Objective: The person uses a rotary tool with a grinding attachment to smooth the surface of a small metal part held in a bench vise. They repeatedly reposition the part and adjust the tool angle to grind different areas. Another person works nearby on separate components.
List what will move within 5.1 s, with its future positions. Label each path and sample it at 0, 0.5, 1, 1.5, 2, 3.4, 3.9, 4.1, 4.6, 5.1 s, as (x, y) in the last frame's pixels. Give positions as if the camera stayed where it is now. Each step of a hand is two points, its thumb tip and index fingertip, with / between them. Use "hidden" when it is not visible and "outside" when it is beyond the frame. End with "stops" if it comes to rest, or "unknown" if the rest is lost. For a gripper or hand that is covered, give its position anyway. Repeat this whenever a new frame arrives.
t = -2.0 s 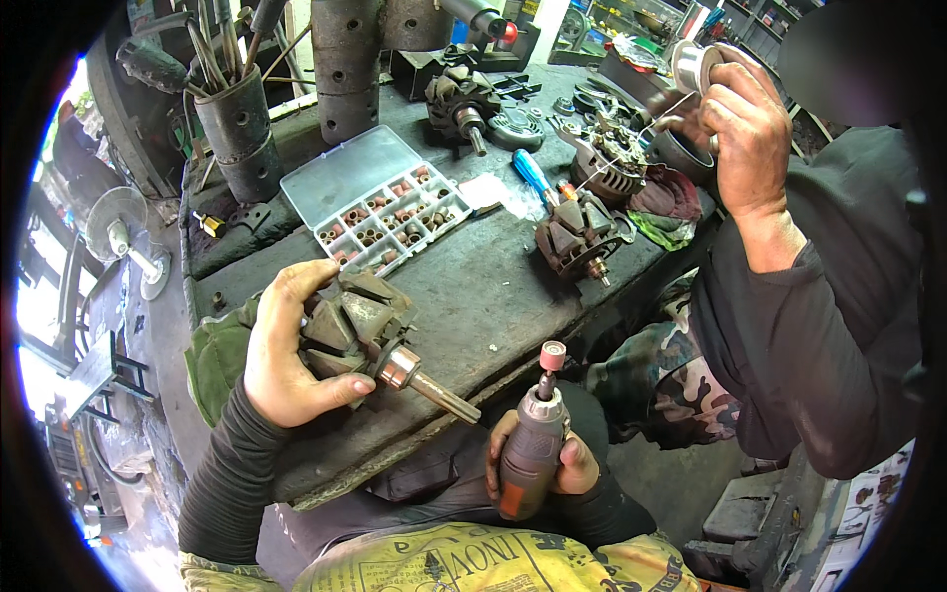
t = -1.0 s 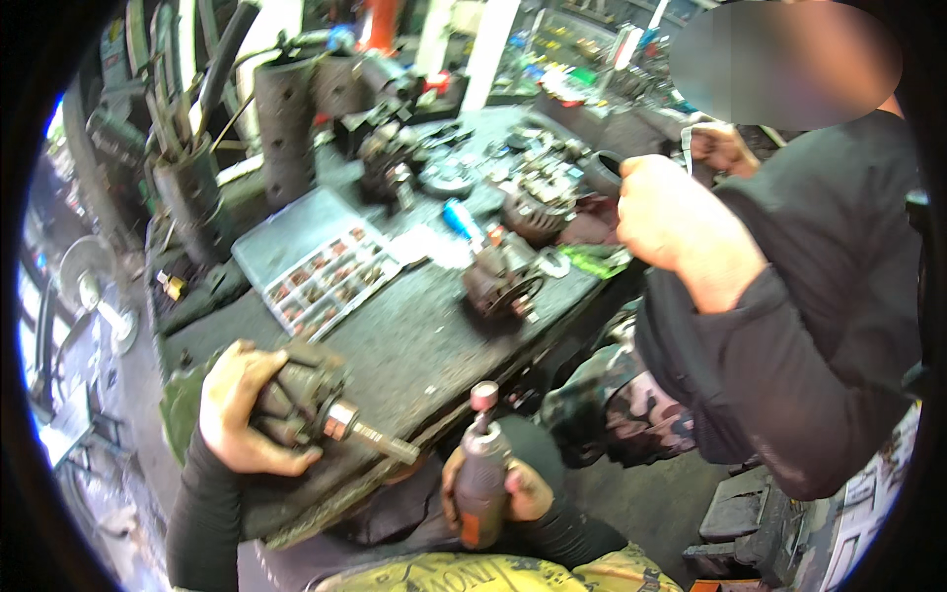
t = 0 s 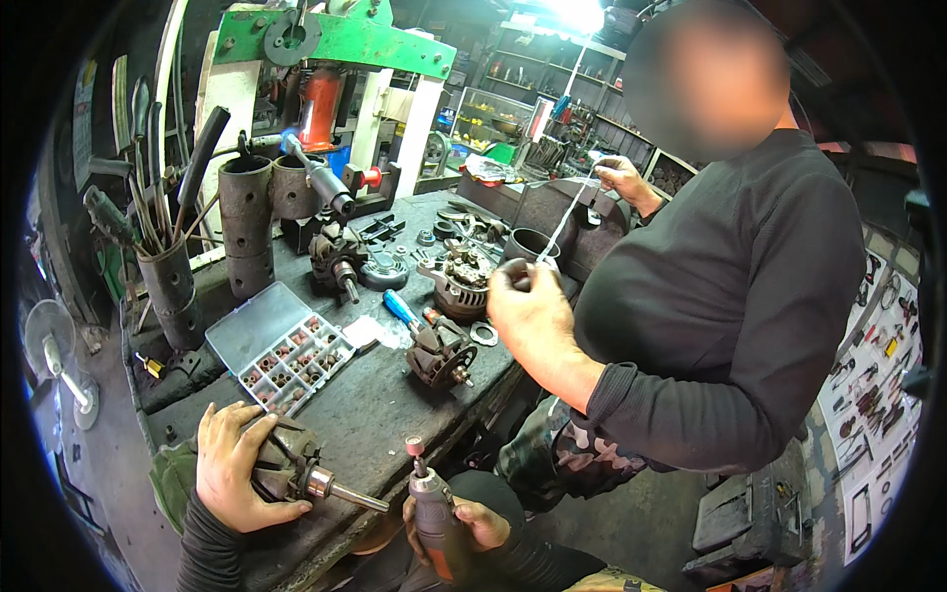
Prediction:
gray rotary tool with sanding drum: (434, 521) (431, 523) (430, 524) (430, 519) (435, 512) (493, 470) (476, 492) (457, 512) (463, 520) (464, 510)
left hand: (303, 506)/(267, 424) (302, 511)/(268, 433) (301, 508)/(264, 435) (301, 507)/(263, 439) (300, 505)/(272, 444) (294, 495)/(264, 436) (359, 589)/(361, 584) outside/(396, 572) outside/(414, 527) outside/(434, 521)
right hand: (459, 509)/(402, 516) (461, 513)/(405, 523) (461, 515)/(406, 527) (460, 510)/(405, 529) (465, 506)/(404, 526) (529, 446)/(461, 473) (512, 473)/(442, 499) (493, 496)/(428, 521) (508, 503)/(435, 529) (454, 588)/(435, 522)

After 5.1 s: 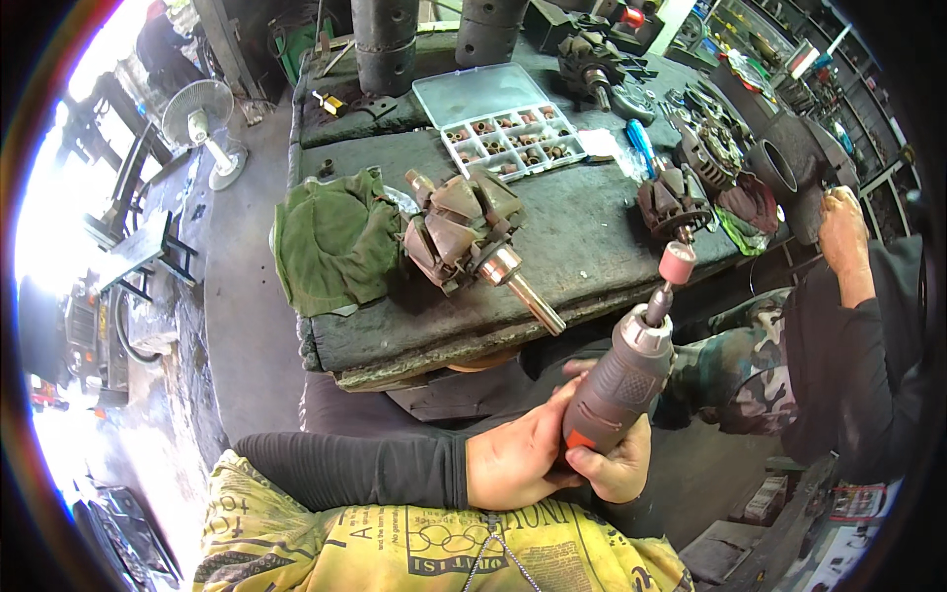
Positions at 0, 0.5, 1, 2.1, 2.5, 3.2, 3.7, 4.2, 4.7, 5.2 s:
gray rotary tool with sanding drum: (624, 377) (636, 383) (619, 361) (587, 371) (594, 362) (609, 364) (624, 360) (618, 356) (615, 367) (615, 364)
claw-pole alternator rotor with long shaft: (465, 229) (472, 235) (495, 248) (466, 253) (460, 250) (487, 233) (488, 232) (485, 224) (483, 240) (485, 245)
left hand: (574, 485)/(588, 372) (500, 173)/(510, 146) (494, 206)/(503, 181) (468, 212)/(490, 181) (478, 201)/(491, 175) (530, 177)/(521, 178) (533, 185)/(526, 192) (524, 188)/(519, 195) (533, 200)/(529, 206) (528, 203)/(524, 210)
right hand: (558, 457)/(586, 374) (602, 461)/(624, 382) (624, 430)/(642, 342) (616, 431)/(634, 351) (619, 435)/(638, 347) (632, 430)/(645, 351) (630, 424)/(651, 345) (630, 427)/(645, 351) stops

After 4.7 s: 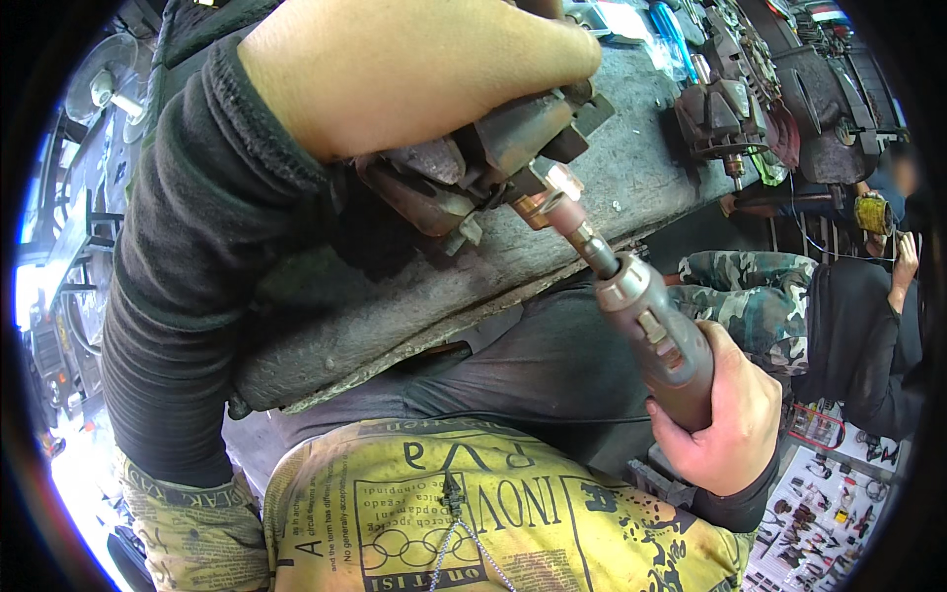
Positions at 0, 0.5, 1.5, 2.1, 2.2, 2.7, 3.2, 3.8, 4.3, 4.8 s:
gray rotary tool with sanding drum: (654, 329) (654, 325) (675, 332) (674, 335) (679, 332) (657, 346) (678, 335) (684, 337) (661, 343) (671, 337)
claw-pole alternator rotor with long shaft: (479, 141) (481, 153) (477, 136) (475, 134) (476, 135) (471, 132) (474, 130) (477, 120) (490, 117) (490, 96)
left hand: (620, 61)/(580, 79) (603, 66)/(567, 87) (641, 57)/(593, 82) (635, 50)/(588, 73) (616, 64)/(567, 65) (615, 31)/(571, 64) (650, 47)/(601, 67) (662, 42)/(595, 51) (641, 17)/(561, 68) (643, 3)/(563, 76)
right hand: (664, 406)/(698, 318) (662, 401)/(696, 318) (672, 412)/(708, 320) (672, 416)/(704, 323) (671, 414)/(709, 320) (669, 423)/(697, 332) (676, 423)/(709, 326) (685, 422)/(716, 326) (674, 420)/(705, 324) (679, 414)/(712, 313)

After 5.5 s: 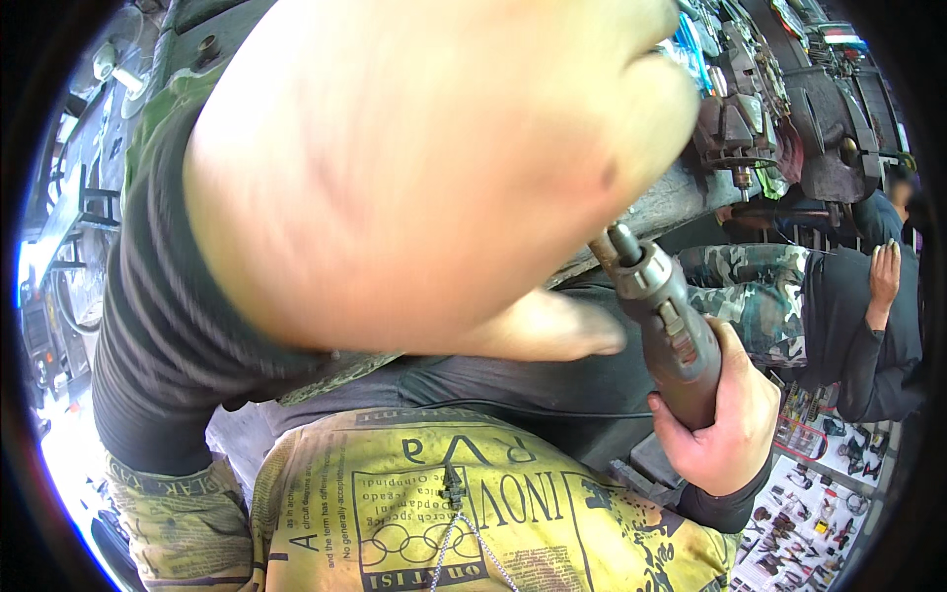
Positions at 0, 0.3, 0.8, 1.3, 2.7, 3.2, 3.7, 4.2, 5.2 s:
gray rotary tool with sanding drum: (673, 321) (669, 318) (670, 321) (649, 329) (653, 316) (672, 292) (658, 289) stops
claw-pole alternator rotor with long shaft: hidden hidden hidden (548, 157) (554, 111) (564, 97) (561, 90) stops
left hand: (531, 199)/(474, 194) (538, 232)/(495, 216) (554, 227)/(521, 202) (543, 247)/(523, 219) (552, 201)/(565, 150) (553, 190)/(576, 132) (548, 180)/(585, 116) (544, 179)/(590, 111) (534, 185)/(600, 100)
right hand: (664, 404)/(706, 315) (661, 388)/(705, 312) (665, 398)/(707, 312) (655, 394)/(690, 318) (671, 395)/(705, 297) (675, 379)/(709, 278) (670, 373)/(704, 273) (670, 368)/(704, 268) (663, 370)/(697, 271)

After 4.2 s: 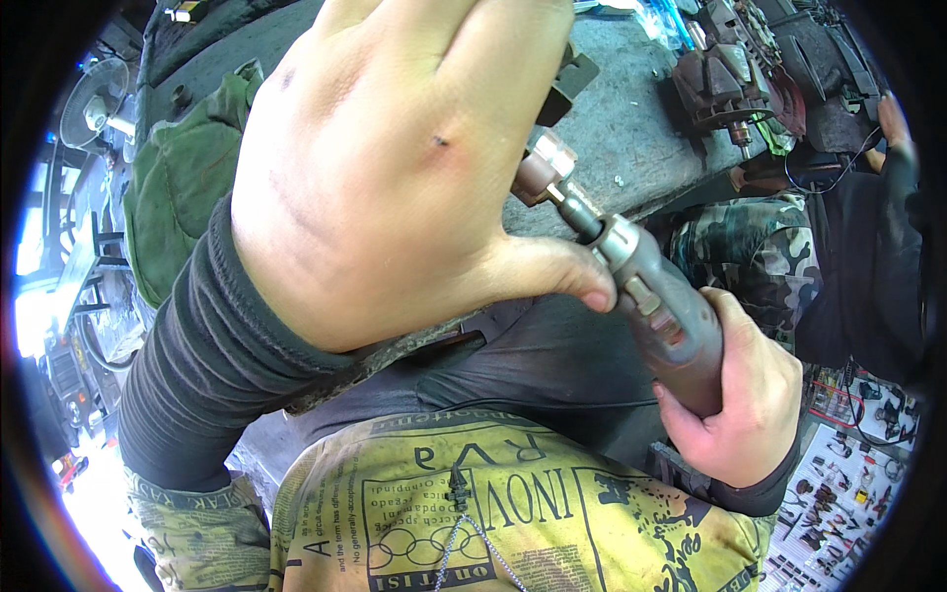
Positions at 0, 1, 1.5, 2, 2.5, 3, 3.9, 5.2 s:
gray rotary tool with sanding drum: (657, 300) (650, 302) (646, 315) (649, 341) (647, 343) (635, 315) (659, 278) (670, 319)
claw-pole alternator rotor with long shaft: (485, 105) (480, 101) (482, 100) (453, 136) (472, 133) (480, 98) (479, 108) (438, 135)
left hand: (488, 219)/(525, 127) (479, 225)/(537, 109) (477, 230)/(548, 104) (458, 270)/(533, 137) (457, 264)/(547, 114) (444, 219)/(541, 56) (477, 160)/(521, 65) (406, 174)/(451, 76)
right hand: (670, 384)/(703, 280) (662, 388)/(694, 284) (664, 394)/(694, 295) (661, 416)/(696, 329) (665, 417)/(692, 328) (665, 400)/(685, 304) (630, 353)/(630, 277) (646, 401)/(636, 312)

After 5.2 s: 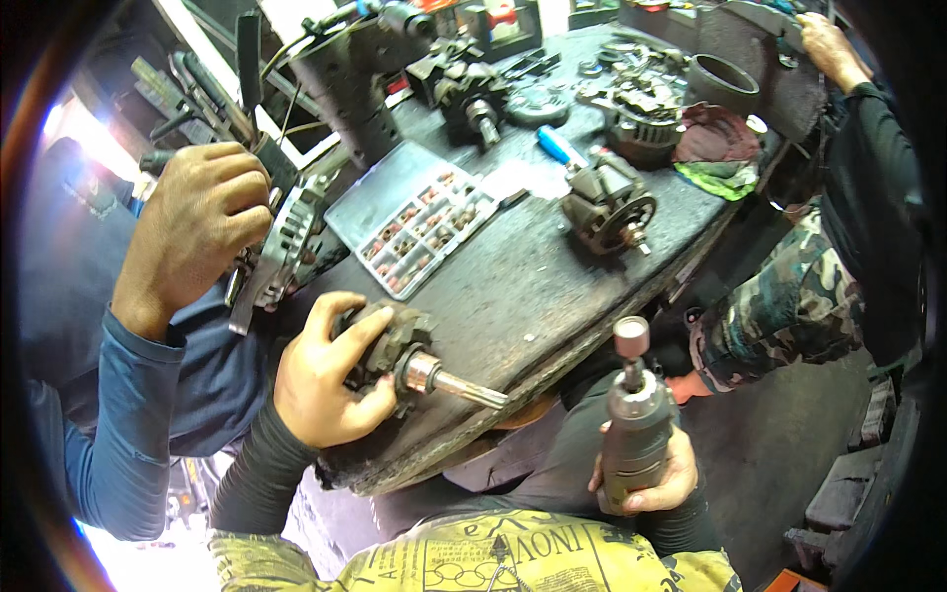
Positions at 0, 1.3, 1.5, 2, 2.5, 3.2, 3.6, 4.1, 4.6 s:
gray rotary tool with sanding drum: (635, 429) (574, 423) (579, 419) (571, 421) (610, 380) (631, 405) (628, 401) (647, 382) (656, 394)
claw-pole alternator rotor with long shaft: (388, 354) (376, 356) (387, 349) (395, 355) (447, 347) (512, 402) (499, 377) (494, 381) (494, 384)
left hand: (377, 381)/(382, 313) (404, 341)/(376, 305) (444, 400)/(384, 288) (446, 412)/(398, 301) (495, 395)/(449, 295) (570, 422)/(498, 359) (556, 409)/(487, 332) (565, 416)/(501, 331) (563, 422)/(501, 333)
right hand: (619, 508)/(602, 432) (598, 486)/(591, 409) (600, 484)/(594, 404) (594, 489)/(587, 402) (638, 444)/(628, 365) (674, 432)/(657, 382) (670, 431)/(657, 376) (684, 424)/(668, 363) (691, 433)/(671, 372)

